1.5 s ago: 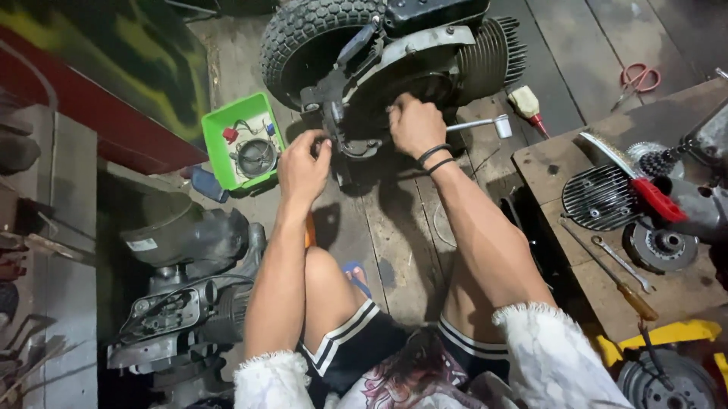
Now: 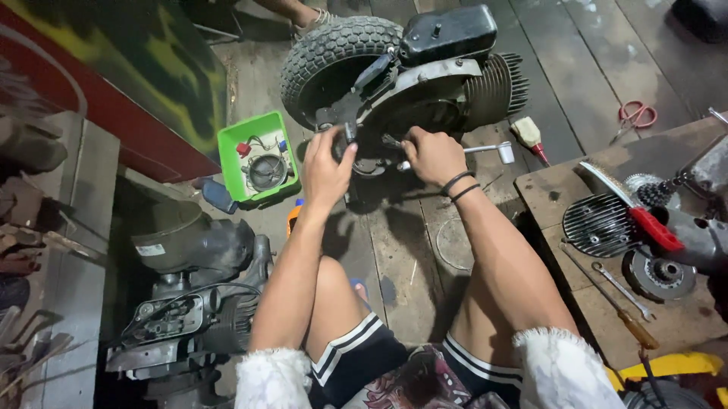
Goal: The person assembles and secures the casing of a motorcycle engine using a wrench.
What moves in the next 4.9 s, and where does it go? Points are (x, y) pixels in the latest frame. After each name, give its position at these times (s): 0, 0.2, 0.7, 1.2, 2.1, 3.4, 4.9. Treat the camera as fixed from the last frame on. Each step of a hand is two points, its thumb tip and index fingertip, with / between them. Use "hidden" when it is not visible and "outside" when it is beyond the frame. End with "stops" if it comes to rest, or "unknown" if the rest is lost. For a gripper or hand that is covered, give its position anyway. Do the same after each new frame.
small dark cleaning brush: (394, 143) (398, 151) (411, 155) (431, 151) (448, 153) (491, 107) (498, 97)
left hand: (353, 149)/(341, 128) (377, 99)/(350, 59) (389, 105)/(376, 62) (410, 106)/(406, 70) (430, 138)/(420, 134) (370, 167)/(367, 158) (375, 164)/(371, 155)
right hand: (408, 146)/(412, 145) (413, 153)/(419, 152) (427, 156)/(433, 153) (442, 157)/(441, 148) (451, 162)/(449, 157) (490, 111)/(488, 98) (499, 97)/(510, 94)

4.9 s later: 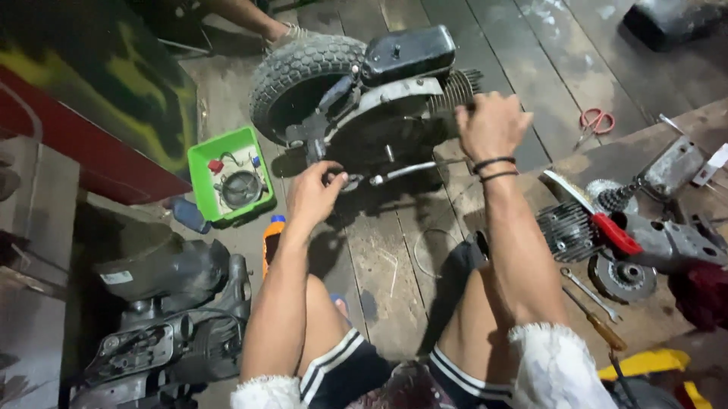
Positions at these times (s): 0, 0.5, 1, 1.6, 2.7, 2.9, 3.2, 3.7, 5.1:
small dark cleaning brush: (462, 110) (460, 108) (450, 120) (454, 114) (440, 115) (442, 113) (441, 119) (448, 115) (442, 120)
right hand: (463, 110)/(474, 107) (457, 112)/(467, 110) (450, 119)/(460, 119) (455, 115)/(463, 114) (441, 117)/(451, 114) (442, 114)/(450, 112) (443, 118)/(452, 117) (451, 114)/(460, 112) (443, 123)/(452, 122)

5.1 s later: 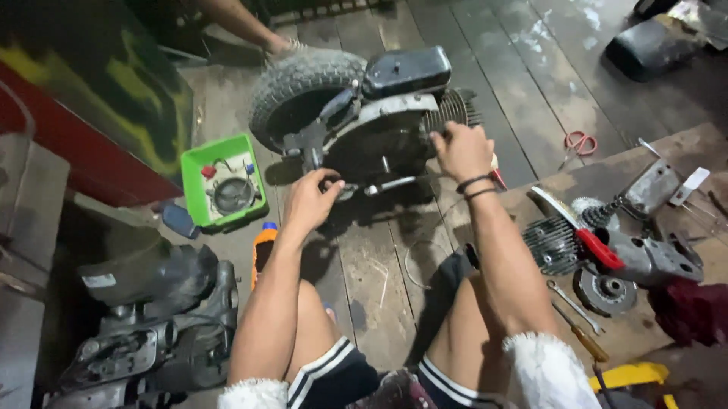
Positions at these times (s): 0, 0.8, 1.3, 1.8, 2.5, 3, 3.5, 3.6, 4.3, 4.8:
small dark cleaning brush: (436, 134) (445, 129) (437, 132) (450, 127) (442, 124) (452, 125) (441, 132) (443, 122) stops
right hand: (437, 137)/(446, 136) (444, 133)/(456, 137) (437, 134)/(444, 134) (448, 130)/(458, 137) (441, 123)/(449, 131) (452, 127)/(458, 134) (440, 138)/(451, 139) (443, 125)/(451, 129) stops

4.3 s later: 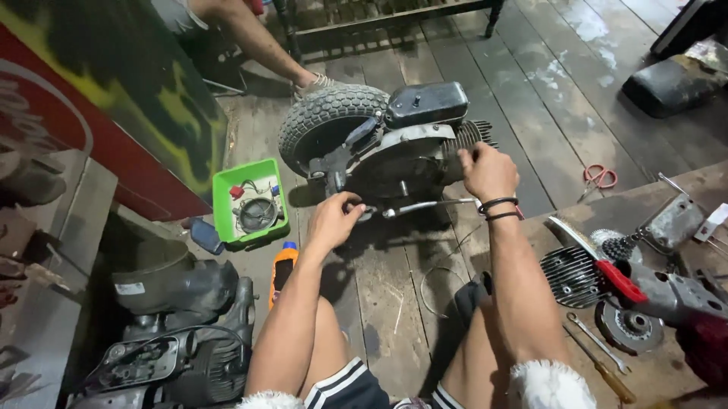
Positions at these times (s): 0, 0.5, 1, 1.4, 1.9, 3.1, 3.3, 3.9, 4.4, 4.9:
small dark cleaning brush: (465, 152) (466, 153) (464, 162) (456, 181) (459, 181) (436, 185) (434, 186) hidden hidden hidden
right hand: (464, 154)/(472, 158) (462, 154)/(472, 159) (472, 168)/(473, 168) (458, 190)/(467, 191) (463, 186)/(472, 184) (434, 188)/(443, 188) (433, 189)/(440, 189) (419, 199)/(426, 196) (415, 199)/(416, 200) (417, 203)/(423, 203)

